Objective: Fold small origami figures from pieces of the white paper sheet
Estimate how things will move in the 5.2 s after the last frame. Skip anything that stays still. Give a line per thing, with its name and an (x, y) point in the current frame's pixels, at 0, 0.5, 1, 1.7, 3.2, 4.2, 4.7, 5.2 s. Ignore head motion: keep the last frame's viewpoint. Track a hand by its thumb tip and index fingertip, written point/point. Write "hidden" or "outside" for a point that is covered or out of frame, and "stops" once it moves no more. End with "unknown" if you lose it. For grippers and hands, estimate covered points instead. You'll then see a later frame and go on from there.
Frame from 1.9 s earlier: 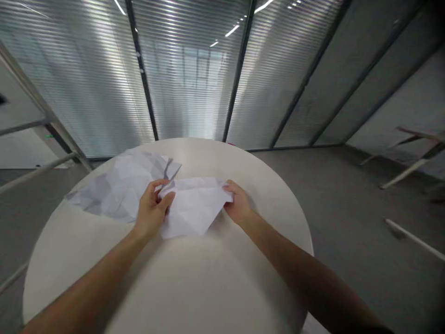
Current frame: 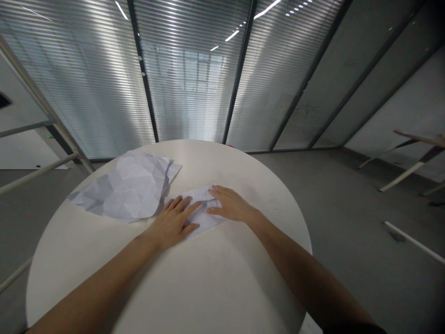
creased white paper sheet: (198, 209) (198, 213) (204, 225) (212, 178) hidden (133, 171) (125, 177) (125, 177)
left hand: (195, 224)/(200, 204) (190, 216)/(192, 206) (186, 200)/(185, 203) (177, 194)/(175, 198) unknown
right hand: (208, 211)/(207, 192) (213, 215)/(209, 198) (215, 194)/(213, 197) (247, 167)/(248, 169) (237, 176)/(242, 180) (233, 178)/(236, 184) (284, 196)/(249, 159) (218, 295)/(196, 235)

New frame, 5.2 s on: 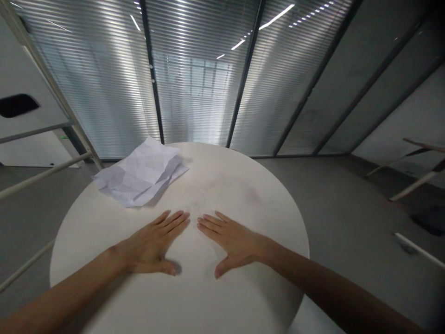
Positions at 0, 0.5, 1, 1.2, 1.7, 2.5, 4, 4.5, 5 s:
creased white paper sheet: (139, 171) (139, 171) (139, 167) (140, 167) (171, 184) (205, 216) (200, 217) (210, 177) (206, 207)
left hand: (175, 274)/(190, 221) (175, 262)/(189, 222) (143, 193)/(139, 183) (131, 188)/(133, 184) (192, 210)/(199, 204) (198, 249)/(199, 211) (187, 214)/(187, 199) (192, 173)/(187, 163) (179, 221)/(189, 215)
right hand: (217, 277)/(198, 226) (212, 260)/(203, 232) (211, 236)/(220, 241) (212, 236)/(221, 241) (232, 200)/(234, 192) (188, 206)/(183, 191) (223, 196)/(225, 179) (236, 144)/(239, 143) (244, 233)/(254, 204)

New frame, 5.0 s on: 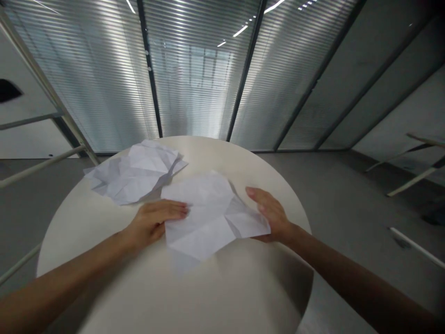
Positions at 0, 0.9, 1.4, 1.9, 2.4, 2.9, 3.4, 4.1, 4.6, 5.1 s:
creased white paper sheet: (207, 217) (198, 203) (199, 198) (194, 199) (202, 201) (204, 213) (203, 215) (204, 183) (202, 209) (200, 207)
left hand: (175, 225)/(187, 219) (170, 217)/(170, 215) (185, 213)/(187, 190) (190, 218)/(187, 190) (190, 220)/(188, 190) (197, 239)/(207, 216) (185, 233)/(196, 205) (183, 190)/(180, 196) (185, 232)/(190, 202) (179, 241)/(193, 207)
right hand: (248, 237)/(262, 207) (229, 209)/(227, 211) (213, 207)/(218, 181) (197, 219)/(195, 189) (219, 219)/(217, 189) (209, 231)/(219, 209) (230, 243)/(219, 204) (230, 185)/(229, 185) (215, 193)/(216, 177) (224, 242)/(209, 201)

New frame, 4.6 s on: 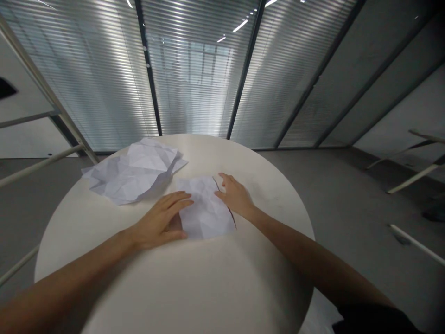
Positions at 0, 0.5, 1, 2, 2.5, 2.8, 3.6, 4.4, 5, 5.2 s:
creased white paper sheet: (202, 209) (201, 207) (202, 196) (196, 198) (194, 199) (188, 192) (191, 191) (193, 199) (189, 200) (188, 203)
left hand: (185, 233)/(190, 202) (180, 242)/(194, 207) unknown
right hand: (216, 193)/(217, 176) (226, 243)/(209, 201) (220, 203)/(218, 187) (212, 202)/(206, 186) (190, 194)/(184, 181) (194, 185)/(193, 186) (211, 205)/(208, 199) (209, 224)/(206, 207) (210, 236)/(210, 202) (203, 224)/(208, 197)

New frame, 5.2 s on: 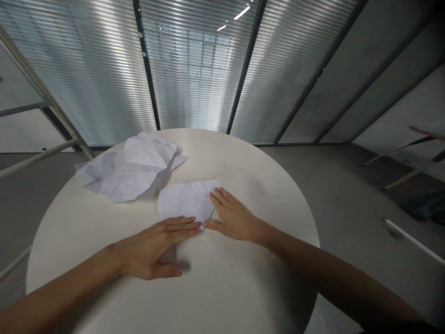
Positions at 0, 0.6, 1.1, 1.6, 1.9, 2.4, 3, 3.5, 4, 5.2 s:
creased white paper sheet: (189, 202) (191, 203) (195, 204) (195, 203) (197, 203) stops
left hand: (179, 271)/(203, 231) (170, 219)/(182, 207) (186, 215)/(183, 217) (198, 228)/(189, 202) (197, 232)/(193, 203) (195, 232)/(197, 212) (190, 203)/(198, 195) (184, 205)/(186, 204) (193, 227)/(192, 209) (179, 207)/(187, 189)
right hand: (206, 225)/(210, 196) (204, 224)/(197, 206) (202, 223)/(201, 209) (205, 224)/(201, 206) (209, 225)/(206, 206) (212, 222)/(207, 209) (207, 197)/(202, 178) (212, 200)/(204, 197) (201, 211)/(193, 200) (214, 204)/(207, 190)

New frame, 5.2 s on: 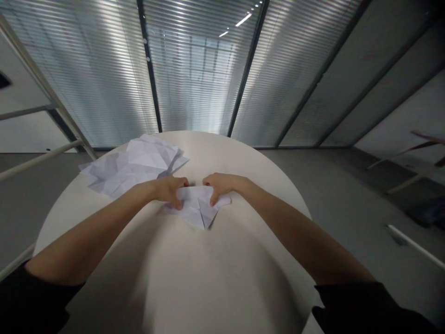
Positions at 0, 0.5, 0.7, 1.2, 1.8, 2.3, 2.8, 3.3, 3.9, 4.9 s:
creased white paper sheet: (198, 204) (197, 185) (198, 204) (199, 200) (200, 199) (199, 199) (200, 199) (198, 182) (193, 186) (197, 201)
left hand: (179, 206)/(187, 190) (177, 184)/(178, 189) (181, 213)/(176, 218) (181, 205)/(187, 197) (175, 218)/(191, 212) (178, 218)/(176, 216) (190, 211)/(184, 207) (187, 187)/(188, 188) (197, 189)/(191, 193) (178, 191)/(180, 189)
right hand: (213, 205)/(206, 191) (216, 185)/(215, 190) (217, 213)/(217, 216) (218, 204)/(214, 196) (234, 213)/(216, 210) (230, 211)/(222, 207) (223, 211)/(221, 213) (228, 180)/(224, 168) (193, 200)/(200, 184) (212, 191)/(207, 187)

